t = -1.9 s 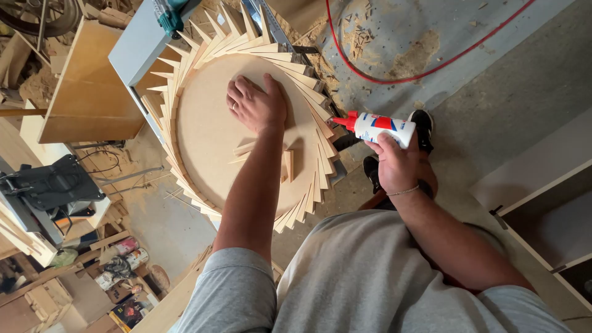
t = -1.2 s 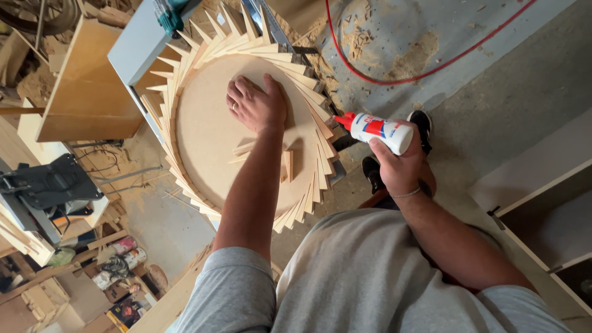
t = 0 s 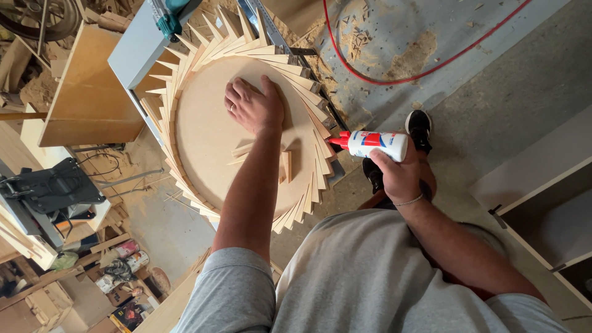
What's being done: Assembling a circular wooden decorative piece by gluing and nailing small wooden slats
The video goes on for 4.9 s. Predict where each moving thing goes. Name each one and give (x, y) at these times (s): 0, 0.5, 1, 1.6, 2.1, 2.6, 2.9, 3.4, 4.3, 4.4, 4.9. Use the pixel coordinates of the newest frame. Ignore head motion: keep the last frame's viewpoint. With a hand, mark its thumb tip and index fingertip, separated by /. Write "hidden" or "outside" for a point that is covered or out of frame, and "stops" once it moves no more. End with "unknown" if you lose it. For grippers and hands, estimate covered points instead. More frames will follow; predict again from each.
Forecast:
white glue bottle with red cap: (373, 144) (374, 151) (359, 169) (370, 159) (361, 132) (233, 163) (191, 146) (196, 146) stops
left hand: (266, 79)/(241, 82) (266, 79)/(242, 82) (265, 79)/(240, 83) (266, 81)/(242, 84) (308, 150)/(282, 123) (261, 155)/(241, 149) (202, 129)/(189, 136) (218, 208)/(205, 232) (298, 204)/(305, 214) (299, 203)/(306, 213) (289, 183)/(274, 206)
right hand: (372, 153)/(386, 139) (365, 160)/(383, 144) (351, 180)/(366, 156) (368, 171)/(385, 154) (396, 121)/(364, 128) (345, 141)/(332, 148) (378, 89)/(372, 100) (356, 38)/(355, 49) (282, 11)/(295, 41) (282, 8)/(293, 39) (287, 6)/(295, 20)

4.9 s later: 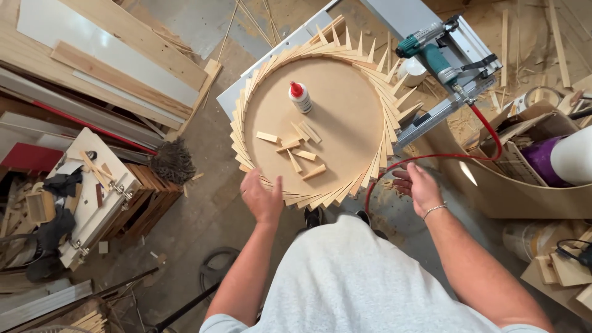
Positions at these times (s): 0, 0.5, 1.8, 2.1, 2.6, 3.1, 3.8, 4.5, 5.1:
small tapered wooden slat: (314, 172) (320, 169) (421, 141) (405, 144) (399, 141) (402, 140) stops
left hand: (279, 179)/(260, 169) (316, 176)/(311, 175) (384, 171)/(374, 155) (383, 171)/(372, 155) (388, 135)/(378, 139) (391, 142)/(379, 139) stops
right hand: (412, 163)/(403, 165) (416, 177)/(409, 191) (427, 141)/(428, 138) (411, 142)/(411, 139) (402, 140)/(402, 136) (398, 140)/(401, 138) (397, 140)/(399, 138) (413, 145)/(401, 148) (402, 151)/(386, 150)

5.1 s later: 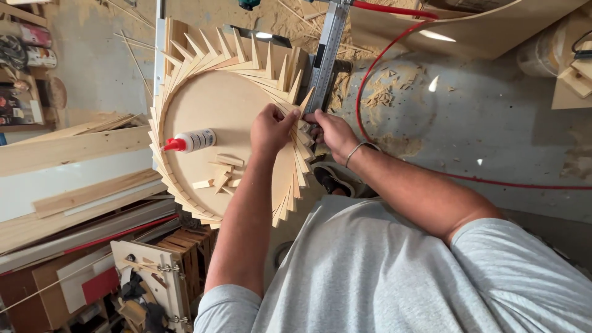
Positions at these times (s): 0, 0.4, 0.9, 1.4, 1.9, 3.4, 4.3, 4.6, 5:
teal pneumatic nail gun: hidden hidden hidden hidden hidden outside (369, 139) (349, 150) (350, 150)
right hand: (318, 110)/(307, 116) (321, 106)/(305, 115) (339, 108)/(325, 119) (317, 144)/(313, 142) (316, 143)/(317, 142) outside (377, 137)/(383, 119) (351, 154)/(354, 135) (349, 157)/(352, 137)

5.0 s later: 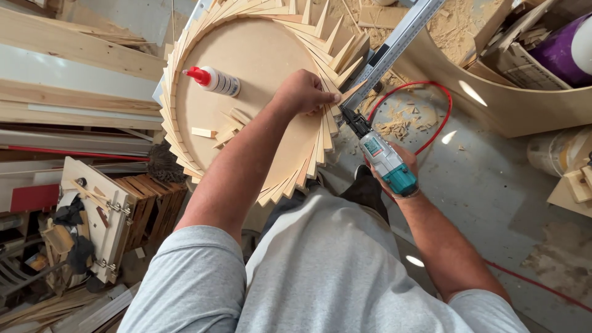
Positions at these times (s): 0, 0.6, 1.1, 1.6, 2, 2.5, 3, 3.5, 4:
teal pneumatic nail gun: (384, 155) (377, 155) (383, 156) (440, 182) (447, 132) outside outside outside outside
left hand: (334, 98)/(318, 101) (334, 99)/(318, 102) (335, 100)/(317, 104) (308, 127)/(305, 133) (263, 177)/(258, 184) (251, 198)/(252, 207) (242, 184)/(238, 185) (229, 152)/(226, 134) (247, 144)/(243, 141)
right hand: (370, 165)/(378, 147) (365, 157)/(373, 147) (371, 165)/(383, 146) (419, 183)/(425, 194) (427, 138)/(431, 148) outside outside outside (404, 108)/(403, 114)

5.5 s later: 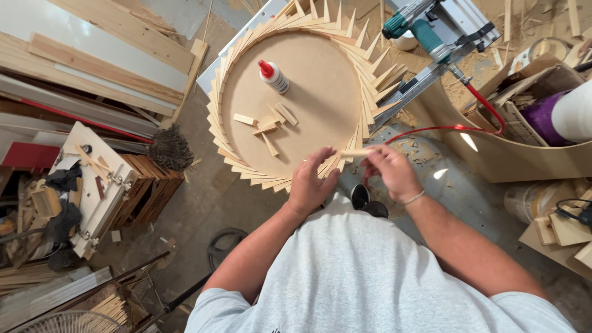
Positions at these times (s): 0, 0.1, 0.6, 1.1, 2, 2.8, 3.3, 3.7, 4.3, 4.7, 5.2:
small tapered wooden slat: (357, 153) (376, 135) (365, 143) (317, 123) (232, 87) stops
small tapered wooden slat: (244, 119) (244, 119) (244, 119) (244, 119) hidden (352, 163) (372, 158) (383, 134) (378, 128) stops
left hand: (336, 169)/(330, 147) (334, 169)/(329, 150) (341, 174)/(338, 155) (278, 134)/(271, 131) (270, 132)/(265, 127) (357, 175)/(355, 166) (368, 158)/(362, 154) (358, 132)/(351, 134) (371, 126)/(358, 122) stops
right hand: (371, 152)/(365, 151) (391, 134)/(386, 135) (378, 137)/(374, 143) (365, 162)/(359, 159) (372, 165)/(366, 162) (354, 172)/(356, 162) (374, 157)/(370, 154) (395, 127)/(389, 130) (386, 119)/(385, 123) stops

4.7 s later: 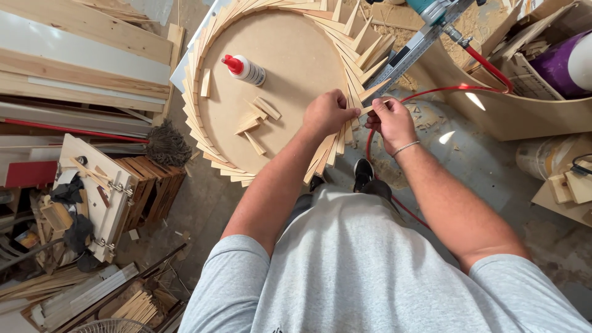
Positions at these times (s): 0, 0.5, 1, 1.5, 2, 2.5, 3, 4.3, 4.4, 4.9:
right hand: (376, 99)/(375, 103) (377, 99)/(375, 104) (375, 118)/(368, 117) (368, 121)/(364, 118) (368, 132)/(362, 122) (366, 131)/(363, 119) (360, 133)/(358, 118) (365, 126)/(356, 119) (365, 125)/(356, 119) (363, 145)/(359, 132)

